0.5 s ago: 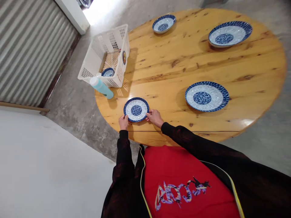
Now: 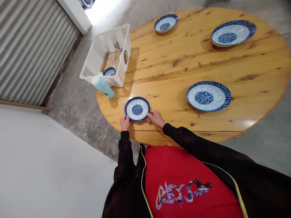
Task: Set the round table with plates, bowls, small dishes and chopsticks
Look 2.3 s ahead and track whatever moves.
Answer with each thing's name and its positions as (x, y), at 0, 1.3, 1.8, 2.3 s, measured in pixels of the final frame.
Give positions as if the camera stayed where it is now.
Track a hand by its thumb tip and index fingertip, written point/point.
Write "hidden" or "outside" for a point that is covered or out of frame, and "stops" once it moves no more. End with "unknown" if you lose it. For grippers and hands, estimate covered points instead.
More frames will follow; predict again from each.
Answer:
left hand: (129, 115)/(129, 118) (129, 118)/(131, 119) (149, 118)/(151, 122) (192, 99)/(191, 102)
right hand: (147, 114)/(147, 116) (187, 110)/(188, 115) (210, 104)/(209, 110) (223, 98)/(217, 99)

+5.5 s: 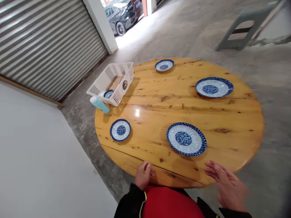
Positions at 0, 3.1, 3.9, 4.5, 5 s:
blue and white patterned plate: (214, 88) (227, 75) (223, 79) (221, 81) (221, 81)
left hand: (151, 162)/(152, 168) (234, 86)/(240, 89) (232, 101)/(237, 98) (214, 110)/(216, 109) unknown
right hand: (213, 163)/(211, 162) (254, 39)/(245, 48) (225, 60)/(222, 67) (217, 63)/(216, 69) (213, 63)/(216, 66)

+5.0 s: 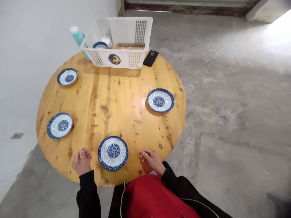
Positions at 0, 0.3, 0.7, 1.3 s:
right hand: (141, 152)/(142, 156) (162, 144)/(159, 147) (226, 127)/(213, 128) (216, 96)/(206, 102)

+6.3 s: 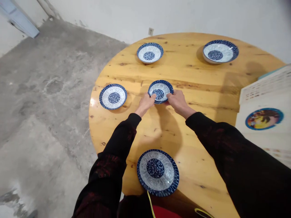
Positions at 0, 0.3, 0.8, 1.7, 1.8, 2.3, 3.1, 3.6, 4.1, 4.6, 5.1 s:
blue and white patterned bowl: (161, 91) (160, 91) (160, 91) (160, 91) (160, 91) (160, 91) (160, 91) (162, 91) (172, 85) (171, 166) (163, 169)
right hand: (165, 94)/(165, 94) (176, 105)/(178, 100) outside outside outside/(118, 215) (112, 194)/(121, 185) (165, 113)/(163, 114) (169, 97)/(169, 99) (185, 95)/(178, 100) (181, 184)/(177, 183) (170, 187)/(166, 185)

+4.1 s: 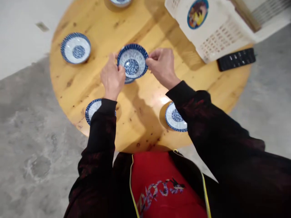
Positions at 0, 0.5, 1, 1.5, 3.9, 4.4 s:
blue and white patterned bowl: (133, 61) (190, 107) (185, 113) (184, 115) stops
blue and white patterned bowl: hidden (131, 71) (131, 71) (131, 71) (112, 129) (104, 116)
left hand: (120, 70)/(120, 62) (179, 107)/(180, 101) (178, 115)/(179, 108) (166, 106)/(164, 102) (99, 131)/(101, 132) (93, 114)/(96, 114)
right hand: (149, 57)/(148, 66) (206, 108)/(204, 110) (201, 117)/(198, 118) (208, 112)/(205, 113) (121, 129)/(124, 128) (113, 120)/(114, 119)

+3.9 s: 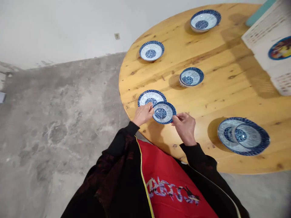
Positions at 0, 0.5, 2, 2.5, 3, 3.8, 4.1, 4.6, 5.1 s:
blue and white patterned bowl: (164, 113) (154, 102) stops
blue and white patterned bowl: (191, 77) (191, 77) (191, 77) (191, 77) (191, 77) (191, 77) (191, 77) (193, 77) (174, 58)
left hand: (152, 109)/(153, 111) (146, 96)/(148, 98) (119, 114)/(120, 116) (118, 121)/(119, 122) (98, 89)/(99, 92) (155, 62)/(153, 65) (181, 65)/(184, 66) (189, 67)/(194, 68) (169, 48)/(176, 49)
right hand: (172, 117)/(174, 118) (161, 108)/(163, 108) (143, 119)/(144, 123) (129, 120)/(131, 123) (105, 87)/(108, 93) (182, 87)/(181, 87) (194, 83)/(192, 85) (195, 84)/(193, 86) (174, 64)/(173, 67)

